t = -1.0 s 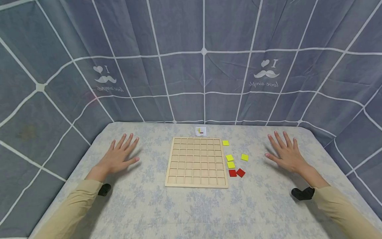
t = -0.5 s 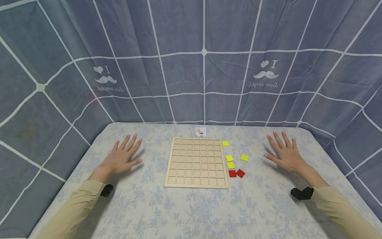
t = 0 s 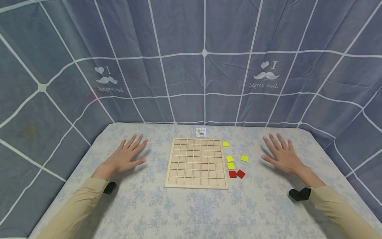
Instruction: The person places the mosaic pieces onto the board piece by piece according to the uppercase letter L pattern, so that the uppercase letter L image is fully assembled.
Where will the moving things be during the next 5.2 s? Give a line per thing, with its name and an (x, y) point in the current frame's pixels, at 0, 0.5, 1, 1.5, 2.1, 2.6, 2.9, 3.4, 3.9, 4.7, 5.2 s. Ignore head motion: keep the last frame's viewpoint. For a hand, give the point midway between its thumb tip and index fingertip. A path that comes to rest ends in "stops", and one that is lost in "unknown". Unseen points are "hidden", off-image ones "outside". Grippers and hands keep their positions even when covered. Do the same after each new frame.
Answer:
yellow square mosaic tile: (245, 159) (245, 159) (245, 159) (245, 159) (245, 159) (245, 158) (244, 158) (240, 154) (229, 152) stops
right hand: (262, 147) (256, 150) (250, 152) (248, 157) (246, 160) (245, 160) (245, 160) (241, 155) (229, 153) (227, 157) (227, 156)

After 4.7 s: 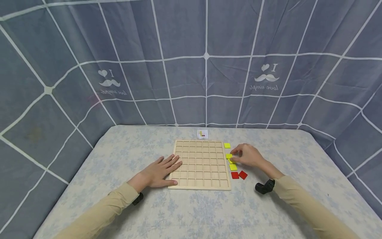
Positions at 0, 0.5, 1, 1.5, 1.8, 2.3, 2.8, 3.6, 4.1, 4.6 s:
yellow square mosaic tile: (229, 156) (229, 155) (221, 150) (204, 145) (195, 147) (192, 148) stops
right hand: (229, 158) (229, 157) (221, 151) (203, 146) (194, 148) (191, 149) (192, 149) (219, 141) (228, 145) (227, 147)

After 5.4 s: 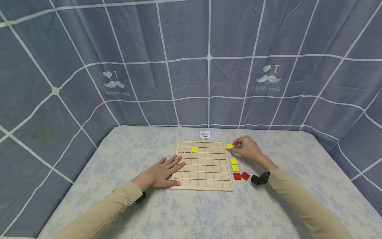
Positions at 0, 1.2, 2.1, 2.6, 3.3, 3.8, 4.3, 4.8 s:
yellow square mosaic tile: (230, 146) (197, 154) stops
right hand: (230, 149) (197, 155) (194, 156) (195, 155) (215, 148) (228, 154) (236, 160) (235, 161)

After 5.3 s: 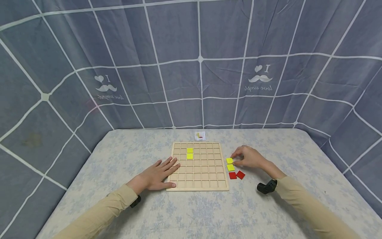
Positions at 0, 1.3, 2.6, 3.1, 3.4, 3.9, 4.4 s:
yellow square mosaic tile: (230, 161) (212, 153) (190, 162) stops
right hand: (231, 162) (212, 154) (190, 163) (190, 163) (191, 162) (204, 153) (219, 154)

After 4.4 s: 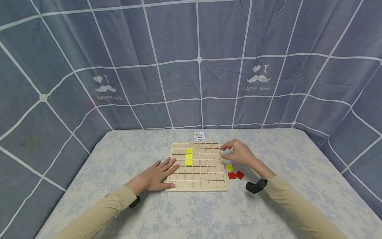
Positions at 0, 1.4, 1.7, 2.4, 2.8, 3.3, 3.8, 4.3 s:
yellow square mosaic tile: (230, 168) (229, 168) (230, 167) (226, 161) (213, 161) (197, 164) (189, 168) (189, 169)
right hand: (219, 154) (231, 169) (231, 169) (227, 163) (214, 163) (198, 166) (190, 169) (190, 170)

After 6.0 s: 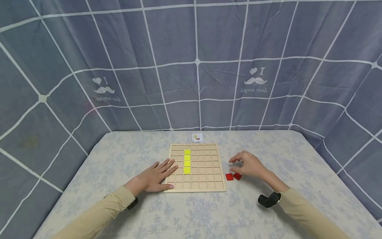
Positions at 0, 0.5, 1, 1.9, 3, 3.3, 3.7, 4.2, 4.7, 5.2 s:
red square mosaic tile: (229, 177) (229, 177) (229, 176) (227, 168) (198, 165) (195, 168) stops
right hand: (228, 167) (231, 175) (230, 178) (228, 170) (199, 166) (196, 170) (195, 171) (195, 170) (204, 165) (221, 164)

